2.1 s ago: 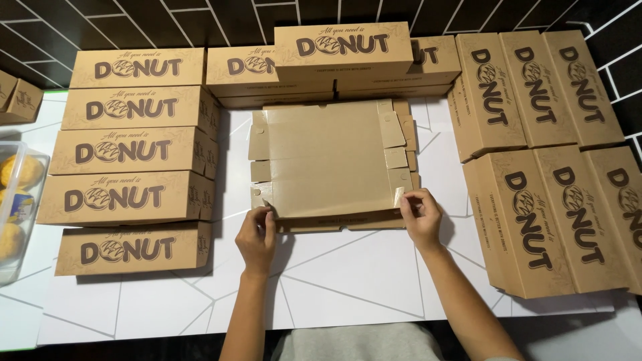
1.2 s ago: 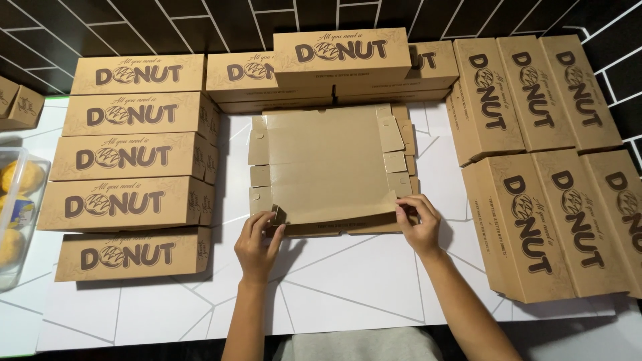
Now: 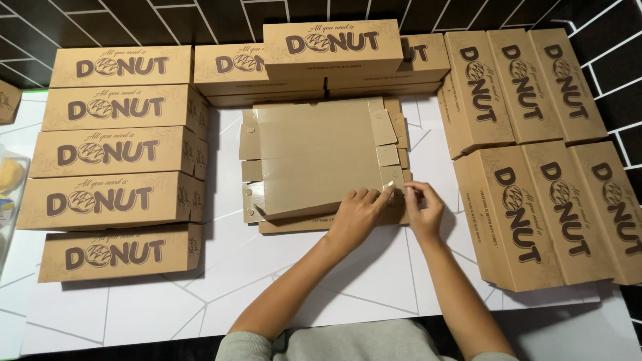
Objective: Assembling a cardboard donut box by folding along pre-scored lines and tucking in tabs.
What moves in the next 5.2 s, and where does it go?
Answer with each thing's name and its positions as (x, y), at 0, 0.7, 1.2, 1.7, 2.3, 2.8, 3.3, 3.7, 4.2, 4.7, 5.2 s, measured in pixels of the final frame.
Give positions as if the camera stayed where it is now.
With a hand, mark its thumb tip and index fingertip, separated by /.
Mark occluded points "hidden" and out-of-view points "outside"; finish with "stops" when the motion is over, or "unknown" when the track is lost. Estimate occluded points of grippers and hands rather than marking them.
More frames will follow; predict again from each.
left hand: (382, 206)/(389, 191) (381, 211)/(387, 191) (382, 213)/(386, 191) (387, 212)/(387, 201) (385, 211)/(389, 203) (385, 210)/(389, 198) (386, 212)/(389, 193) (387, 212)/(390, 192) (386, 213)/(390, 193) (331, 218)/(336, 196) (250, 204)/(255, 210)
right hand: (409, 188)/(404, 185) (412, 185)/(409, 188) (395, 192)/(393, 195) (399, 188)/(394, 195) (397, 188)/(393, 197) (398, 190)/(395, 193) (395, 192)/(393, 191) (396, 192)/(393, 191) (396, 190)/(395, 190) (396, 196)/(399, 197) (323, 220)/(323, 213)

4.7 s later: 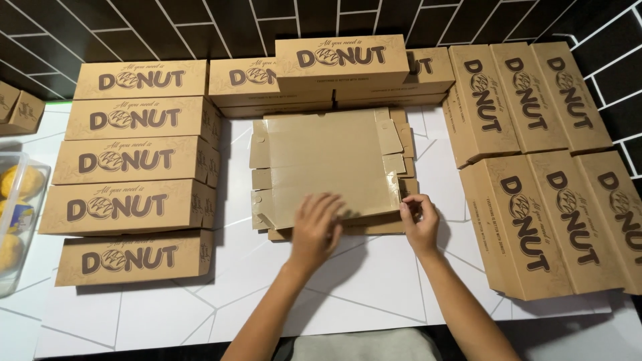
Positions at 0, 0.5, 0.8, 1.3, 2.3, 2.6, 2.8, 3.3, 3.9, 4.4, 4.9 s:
cardboard donut box: (327, 168) (328, 169) (348, 160) (352, 156) (351, 158) (349, 158) (348, 159) (344, 161) (341, 167) (339, 167) (344, 170)
left hand: (339, 224)/(344, 202) (260, 210)/(264, 216) (293, 199)/(288, 207) (293, 197)/(298, 204) (299, 200)/(296, 206) (295, 201)/(291, 202) (289, 198)/(290, 199) (289, 209)/(281, 212) (266, 192)/(257, 185) (265, 186)/(270, 182) (278, 195)/(291, 179)
right hand: (402, 203)/(405, 204) (331, 226)/(330, 219) (304, 215)/(295, 199) (309, 215)/(299, 194) (306, 218)/(300, 201) (305, 220)/(299, 209) (306, 220)/(298, 210) (343, 205)/(338, 189) (417, 167)/(419, 163) (409, 159)/(412, 153) (404, 164)/(391, 158)

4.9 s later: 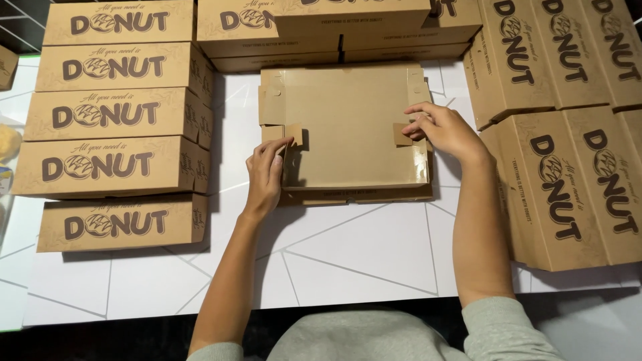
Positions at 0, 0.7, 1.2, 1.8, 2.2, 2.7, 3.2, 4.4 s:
cardboard donut box: (351, 127) (353, 130) (352, 131) (354, 123) (351, 120) (350, 118) (346, 122) (337, 107)
left hand: (276, 155)/(292, 138) (282, 146)/(272, 129) (294, 131)/(257, 107) (289, 114)/(259, 102) (287, 123)/(286, 122) (276, 104)/(278, 99) (282, 115)/(280, 106) (261, 106)/(273, 119)
right hand: (420, 121)/(404, 114) (405, 117)/(437, 106) (402, 116)/(424, 111) (408, 97)/(407, 110) (417, 91)/(415, 95) (415, 93)/(415, 88) (403, 89)/(413, 87) (410, 92)/(405, 106)

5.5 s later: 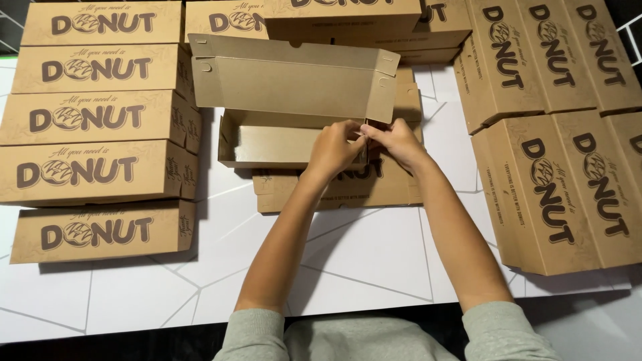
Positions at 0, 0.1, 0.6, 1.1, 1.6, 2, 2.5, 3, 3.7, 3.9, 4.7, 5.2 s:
cardboard donut box: (294, 110) (294, 111) (293, 109) (293, 111) (293, 111) (297, 112) (300, 112) (327, 113) (341, 114) (348, 112) stops
left hand: (368, 136)/(363, 130) (363, 137)/(359, 131) (356, 136)/(355, 137) (359, 139)/(356, 138) (359, 138)/(356, 136) (362, 140)/(360, 138) (373, 145)/(368, 133) (306, 121)/(306, 117) (272, 125)/(268, 128) (274, 127)/(269, 131) (271, 138)/(268, 135) (269, 135)/(266, 132)
right hand: (356, 129)/(362, 133) (359, 133)/(366, 132) (365, 132)/(368, 123) (363, 130)/(367, 123) (363, 128)/(366, 122) (365, 128)/(372, 119) (374, 126)/(375, 115) (388, 126)/(398, 111) (386, 111)/(405, 80) (327, 138)/(323, 124) (294, 149)/(280, 131) (301, 150)/(280, 132)

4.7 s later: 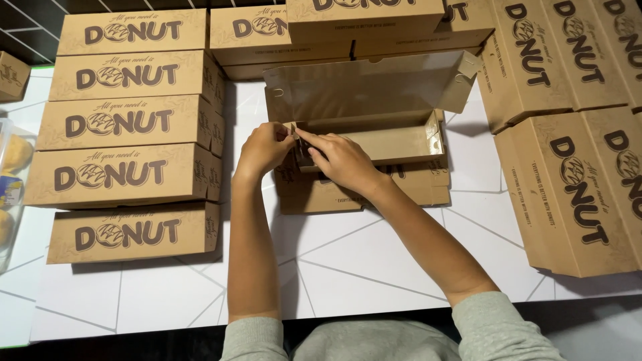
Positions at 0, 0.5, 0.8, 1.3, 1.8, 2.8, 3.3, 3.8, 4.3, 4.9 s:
cardboard donut box: (368, 116) (368, 116) (369, 115) (362, 116) (352, 118) (353, 119) (347, 110) (348, 109) (343, 117) (301, 125)
left hand: (292, 141)/(288, 138) (289, 138)/(287, 135) (296, 138)/(293, 140) (285, 129)/(277, 134) (285, 131)/(282, 141) (288, 152)/(278, 138) (280, 132)/(268, 134) (326, 120)/(319, 110) (342, 124)/(327, 107) (388, 134)/(369, 133)
right hand: (315, 152)/(301, 134) (322, 153)/(301, 135) (322, 151)/(301, 133) (388, 127)/(387, 128) (416, 133)/(428, 142) (414, 141)/(431, 118) (429, 112)/(445, 118) (440, 94)/(445, 59) (433, 100)/(427, 77) (371, 135)/(367, 120)

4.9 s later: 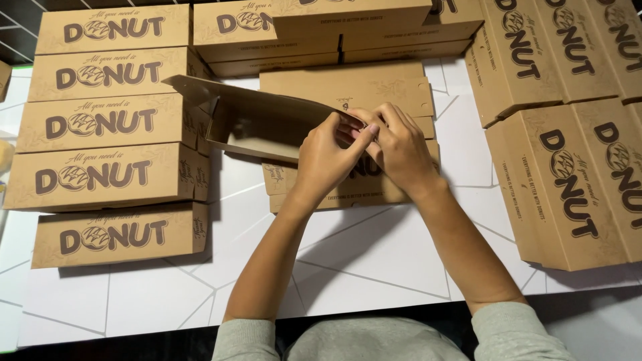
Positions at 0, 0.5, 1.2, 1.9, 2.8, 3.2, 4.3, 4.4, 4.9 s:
left hand: (374, 130)/(356, 130) (366, 130)/(354, 125) (367, 131)/(356, 138) (359, 134)/(357, 136) (365, 128)/(361, 130) (364, 129)/(362, 132) (365, 127)/(366, 127) (365, 127)/(364, 127) (363, 122)/(361, 122)
right hand: (358, 131)/(353, 116) (369, 135)/(355, 103) (362, 133)/(360, 123) (375, 127)/(372, 119) (378, 122)/(379, 117) (376, 122)/(379, 119) (379, 119)/(380, 115) (378, 120)/(379, 117) (376, 128)/(375, 118)

